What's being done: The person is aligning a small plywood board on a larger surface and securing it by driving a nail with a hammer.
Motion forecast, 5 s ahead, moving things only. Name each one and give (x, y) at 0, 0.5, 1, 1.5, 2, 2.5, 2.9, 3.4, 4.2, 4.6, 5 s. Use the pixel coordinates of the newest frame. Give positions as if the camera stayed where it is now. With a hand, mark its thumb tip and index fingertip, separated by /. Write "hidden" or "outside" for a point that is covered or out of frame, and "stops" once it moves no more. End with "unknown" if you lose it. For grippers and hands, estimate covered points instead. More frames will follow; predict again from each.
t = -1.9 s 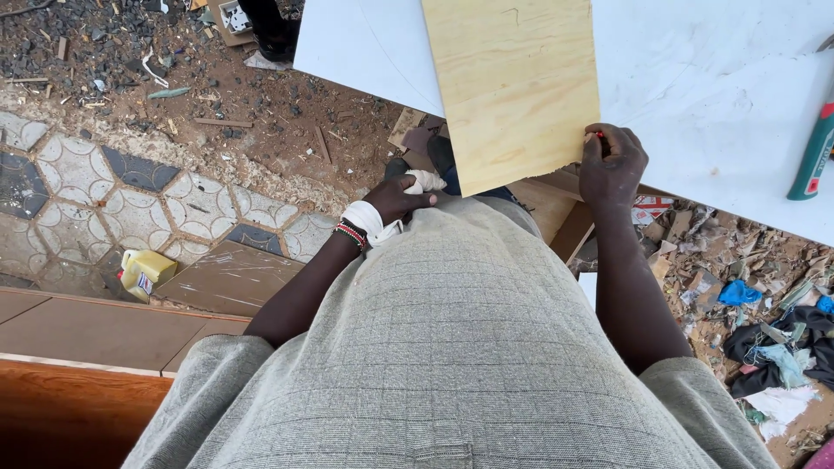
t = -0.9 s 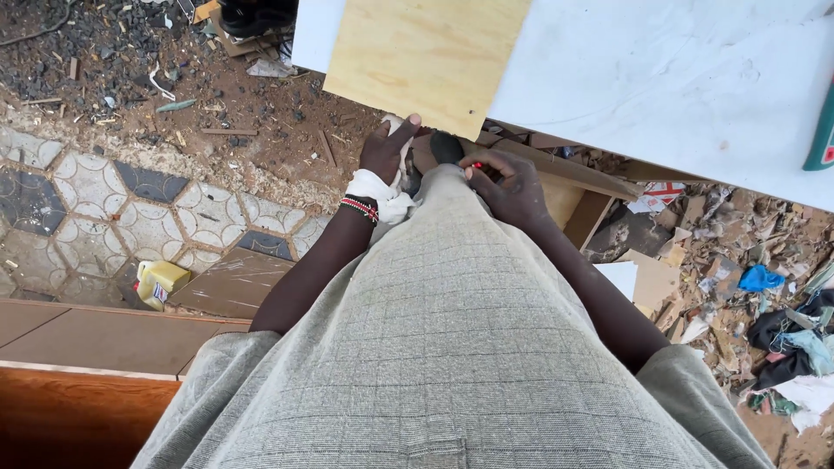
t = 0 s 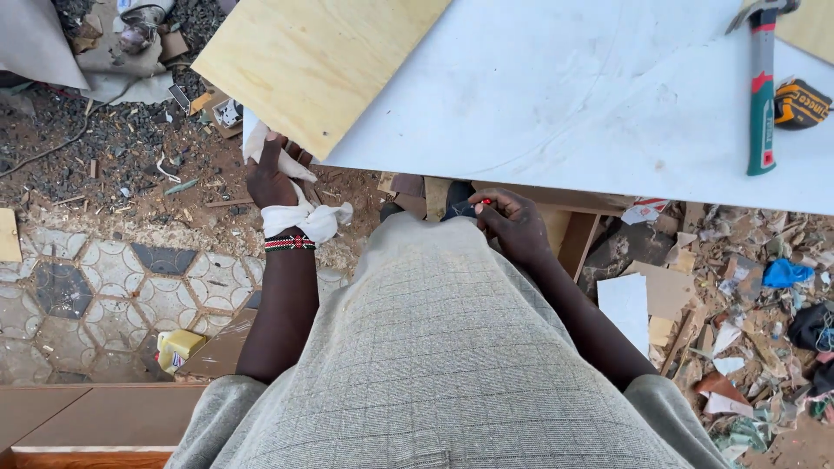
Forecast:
small plywood board: (326, 50) (336, 27) (333, 20) stops
short red pen: (483, 202) (559, 145) (601, 78) hidden hidden hidden (575, 6) hidden hidden hidden hidden
left hand: (275, 134)/(276, 137) (285, 132)/(278, 139) (310, 145)/(290, 144) (329, 150)/(295, 134) (323, 170)/(307, 162) (326, 168)/(304, 141) (262, 132)/(269, 117) (339, 21)/outside (348, 40)/(339, 6) stops
right hand: (480, 209)/(473, 201) (551, 151)/(542, 143) (589, 83)/(589, 64) (634, 42)/(647, 20) (628, 40)/(643, 17) (628, 41)/(643, 21) (579, 7)/outside outside outside outside/(448, 9) outside/(454, 12)

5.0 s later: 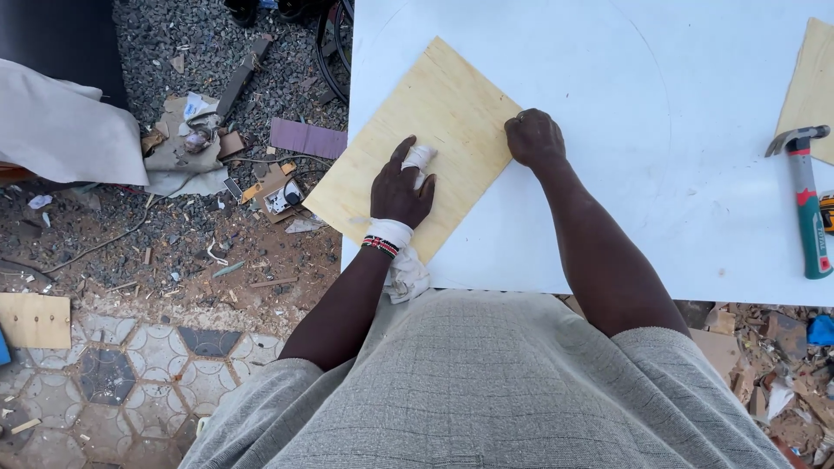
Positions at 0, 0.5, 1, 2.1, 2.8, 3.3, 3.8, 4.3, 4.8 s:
small plywood board: (414, 151) (414, 151) (414, 151) (418, 138) (421, 158) (601, 175) outside (740, 187) (467, 331)
thin metal nail: hidden hidden hidden (564, 178) (586, 230) hidden hidden hidden hidden
left hand: (431, 176)/(428, 150) (431, 177)/(425, 153) (430, 177)/(427, 151) (364, 156)/(336, 145) (346, 178)/(315, 193) (531, 213)/(507, 211) (632, 248)/(614, 228) (572, 240)/(559, 236) (477, 389)/(460, 373)
right hand: (517, 124)/(518, 143) (516, 129)/(519, 139) (520, 130)/(522, 144) (575, 180)/(545, 170) (592, 241)/(571, 232) (659, 258)/(651, 263) outside (818, 248)/(802, 238) (563, 295)/(554, 287)

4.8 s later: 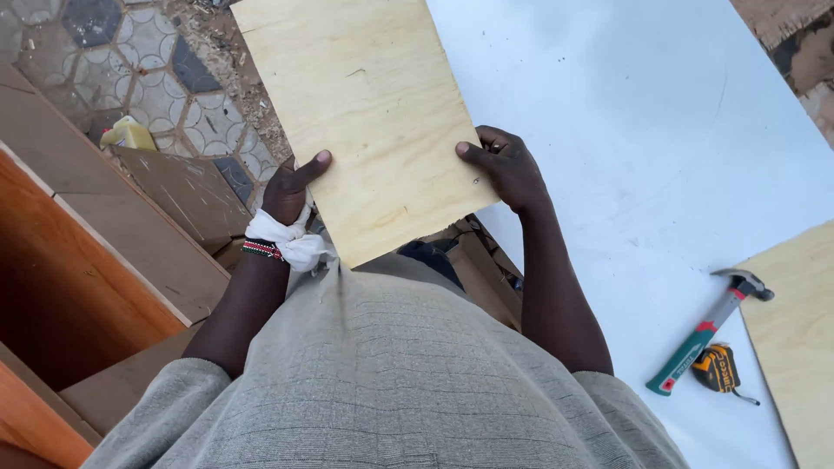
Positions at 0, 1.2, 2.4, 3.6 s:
small plywood board: (369, 115) (26, 38) outside outside
left hand: (330, 151)/(331, 139) (38, 77)/(52, 82) outside outside
right hand: (461, 144)/(461, 147) (52, 121)/outside (227, 148)/(221, 130) (261, 196)/(260, 181)

